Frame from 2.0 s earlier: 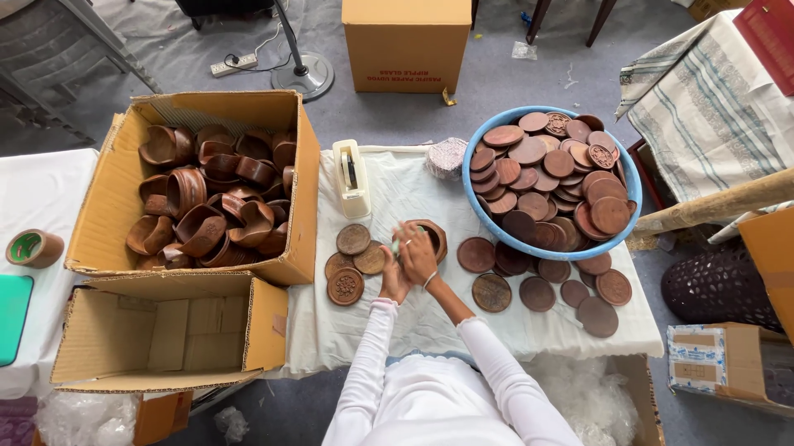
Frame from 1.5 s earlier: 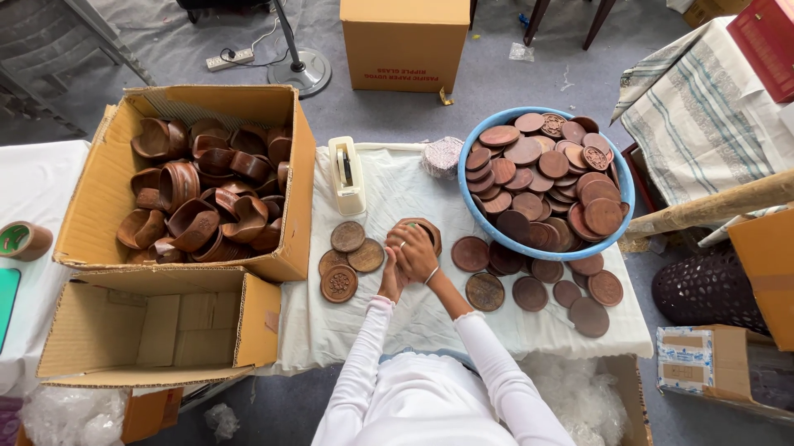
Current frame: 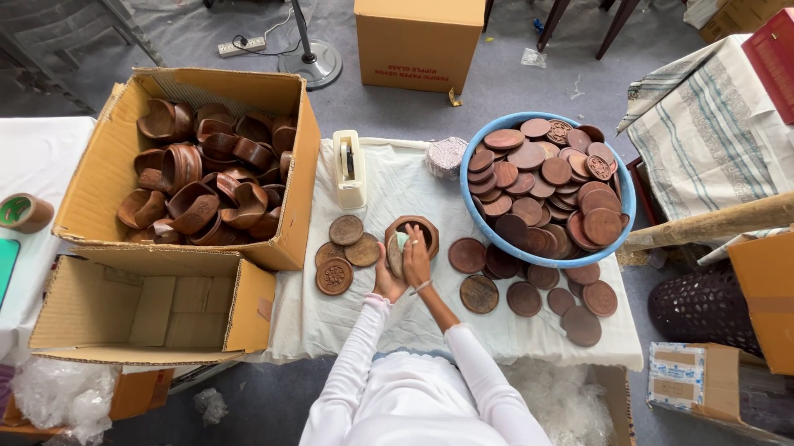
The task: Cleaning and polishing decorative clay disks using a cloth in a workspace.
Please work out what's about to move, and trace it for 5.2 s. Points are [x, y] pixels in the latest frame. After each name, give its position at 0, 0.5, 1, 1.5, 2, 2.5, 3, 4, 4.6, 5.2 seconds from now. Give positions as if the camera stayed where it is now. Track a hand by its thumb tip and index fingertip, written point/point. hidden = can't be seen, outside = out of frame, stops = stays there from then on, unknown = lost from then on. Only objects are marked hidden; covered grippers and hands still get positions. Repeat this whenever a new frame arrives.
green cloth: [401, 240] [409, 260] [439, 251] [430, 255] [436, 259] [425, 253] [389, 238] hidden hidden hidden
brown round disk: [395, 255] [392, 271] [418, 245] [421, 227] stops
brown patterned disk: [346, 229] [346, 229] [346, 229] [346, 229] [346, 229] [371, 236] [391, 246] hidden hidden hidden
left hand: [377, 242]/[407, 235] [371, 253]/[401, 252] [392, 268]/[397, 270] [393, 272]/[395, 275] [365, 250]/[351, 231] [355, 241]/[354, 241] [390, 250]/[390, 240] [398, 243]/[401, 241] [401, 239]/[402, 232] [400, 234]/[402, 227]
right hand: [408, 240]/[408, 223] [403, 262]/[411, 253] [433, 247]/[442, 245] [426, 252]/[430, 249] [428, 260]/[434, 252] [422, 258]/[434, 235] [394, 263]/[387, 239] [398, 237]/[398, 229] [404, 220]/[406, 213] [402, 220]/[405, 203]

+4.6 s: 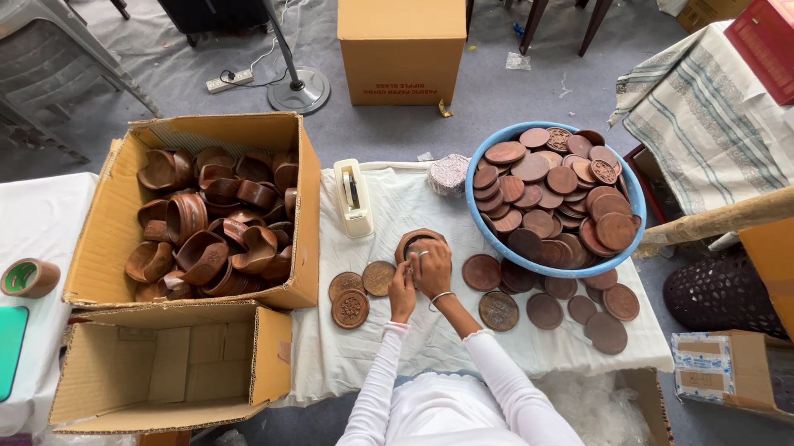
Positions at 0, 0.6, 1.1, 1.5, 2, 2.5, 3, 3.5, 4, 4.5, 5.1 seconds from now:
green cloth: hidden hidden [425, 264] [426, 269] [417, 271] [438, 284] [410, 276] [413, 277] [410, 281] [428, 275] [421, 268]
brown patterned disk: hidden hidden [418, 263] [422, 260] [419, 263] [407, 268] [408, 268] [410, 270] [403, 268] [411, 272] [414, 274]
left hand: [410, 267]/[410, 260] [409, 263]/[410, 256] [414, 261]/[411, 255] [411, 269]/[407, 260] [414, 282]/[417, 273] [390, 278]/[390, 270] [396, 277]/[394, 271] [396, 278]/[395, 271] [389, 280]/[387, 272] [398, 276]/[397, 269] [402, 277]/[403, 271]
right hand: [413, 252]/[413, 244] [411, 253]/[412, 236] [438, 238]/[431, 243] [439, 248]/[439, 252] [418, 249]/[424, 261] [446, 257]/[450, 268] [411, 294]/[411, 270] [412, 297]/[407, 274] [413, 298]/[404, 278] [424, 284]/[422, 269] [418, 279]/[415, 262]

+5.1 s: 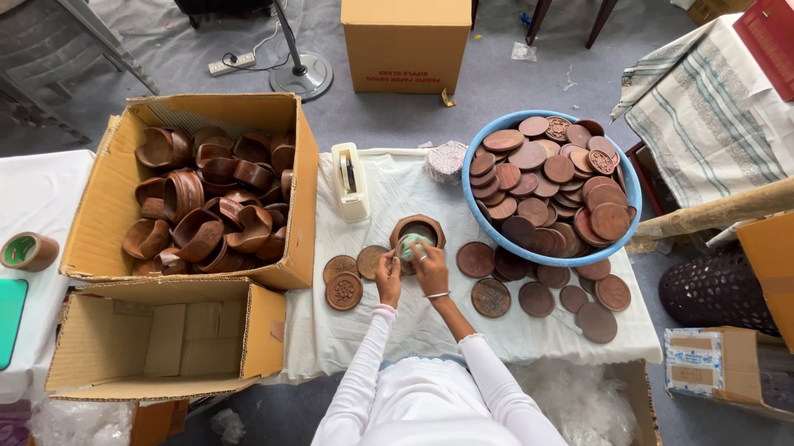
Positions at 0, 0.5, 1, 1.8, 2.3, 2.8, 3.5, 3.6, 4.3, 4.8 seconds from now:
brown patterned disk: [408, 253] [406, 254] [404, 250] [388, 250] [395, 252] [399, 254] [402, 248] [402, 243] [407, 247] [405, 250]
left hand: [396, 256]/[397, 250] [398, 258]/[397, 251] [389, 256]/[388, 250] [378, 256]/[375, 250] [383, 261]/[381, 255] [383, 263]/[383, 257] [387, 256]/[388, 250] [386, 255]/[387, 249] [392, 257]/[393, 252] [395, 258]/[396, 251]
right hand: [411, 256]/[408, 240] [408, 254]/[406, 237] [413, 261]/[411, 244] [406, 274]/[400, 257] [413, 271]/[405, 253] [416, 272]/[407, 250] [410, 266]/[399, 244] [411, 267]/[398, 247] [409, 253]/[404, 231] [408, 257]/[401, 237]

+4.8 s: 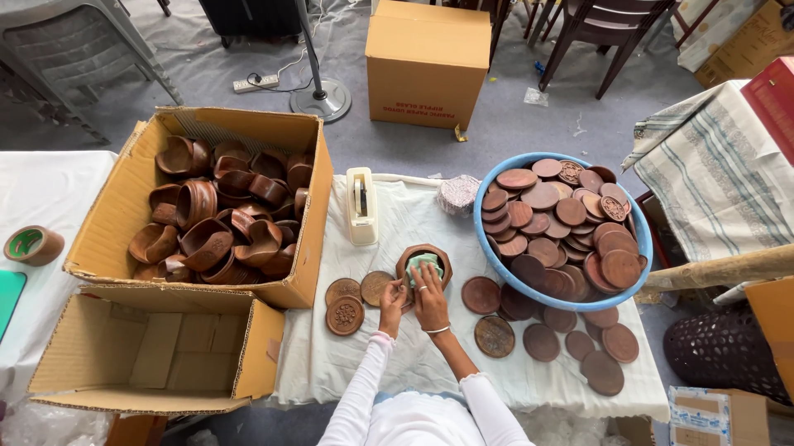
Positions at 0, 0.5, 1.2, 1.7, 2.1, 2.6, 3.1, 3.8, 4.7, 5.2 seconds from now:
green cloth: [423, 265] [427, 272] [414, 279] [416, 277] [414, 269] [426, 274] [435, 285] [417, 271] [407, 290] [416, 287]
brown patterned disk: [414, 279] [418, 284] [403, 273] [405, 271] [407, 285] [415, 294] [415, 293] [412, 294] [406, 305] [407, 307]
left hand: [403, 286]/[404, 279] [408, 289]/[407, 281] [390, 282]/[390, 277] [391, 281]/[391, 274] [403, 293]/[402, 283] [406, 293]/[406, 285] [398, 292]/[397, 285] [403, 293]/[404, 284] [410, 313]/[409, 307] [413, 308]/[407, 292]
right hand: [418, 287]/[413, 265] [417, 290]/[416, 269] [410, 306]/[401, 284] [414, 303]/[404, 282] [408, 296]/[399, 276] [426, 285]/[421, 269] [433, 285]/[436, 271] [415, 288]/[406, 274] [408, 302]/[397, 289] [413, 295]/[411, 280]

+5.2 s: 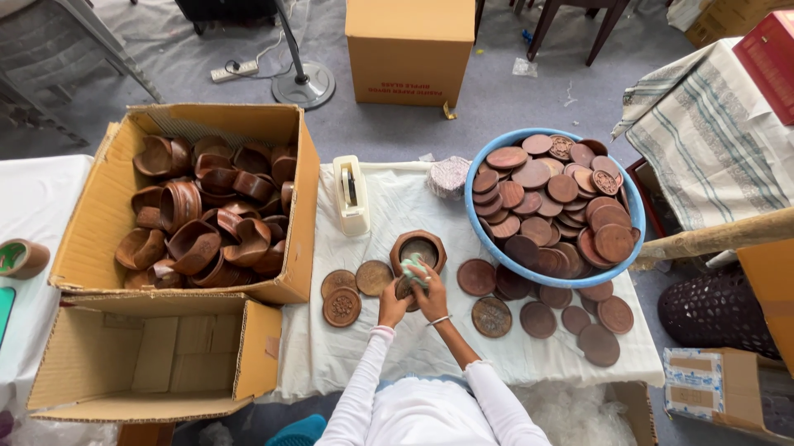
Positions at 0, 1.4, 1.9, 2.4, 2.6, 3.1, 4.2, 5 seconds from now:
green cloth: [414, 271] [409, 259] [400, 265] [402, 274] [392, 283] [395, 274] [399, 271] [414, 273]
brown patterned disk: [407, 291] [399, 277] [389, 274] [395, 277] [408, 278] [401, 278] [389, 268] [402, 272]
left hand: [413, 292]/[405, 277] [379, 271]/[406, 260] [363, 271]/[395, 258] [366, 275]/[402, 264] [382, 277]/[409, 269] [371, 273]/[407, 264] [363, 271]/[391, 259] [380, 271]/[406, 264]
right hand: [412, 279]/[409, 264] [405, 273]/[404, 250] [395, 283]/[397, 257] [405, 288]/[396, 272] [401, 299]/[387, 284] [399, 292]/[389, 273] [390, 290]/[395, 261] [403, 292]/[405, 265]

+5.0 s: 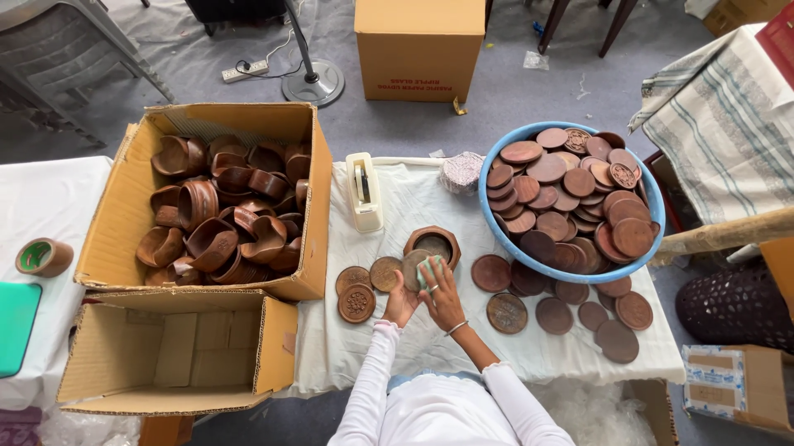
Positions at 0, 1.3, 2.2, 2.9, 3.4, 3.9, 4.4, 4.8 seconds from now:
green cloth: [429, 271] [451, 274] [440, 304] [430, 305] [434, 304] [402, 288] [423, 270] [416, 276]
brown patterned disk: [418, 270] [437, 258] [428, 257] stops
tan round disk: [386, 274] [386, 274] [386, 274] [384, 280] [388, 283] [402, 289] [412, 286] [411, 287]
left hand: [393, 270]/[419, 263] [414, 315]/[410, 304] [369, 296]/[348, 276] [392, 293]/[374, 261] [393, 289]/[387, 273] [385, 290]/[394, 286] [399, 289]/[407, 287] [390, 285]/[409, 283]
right hand: [418, 290]/[420, 263] [447, 263]/[450, 265] [436, 295]/[435, 298] [426, 297]/[427, 296] [431, 294]/[432, 297] [400, 308]/[392, 288] [427, 278]/[422, 262] [411, 294]/[411, 269]

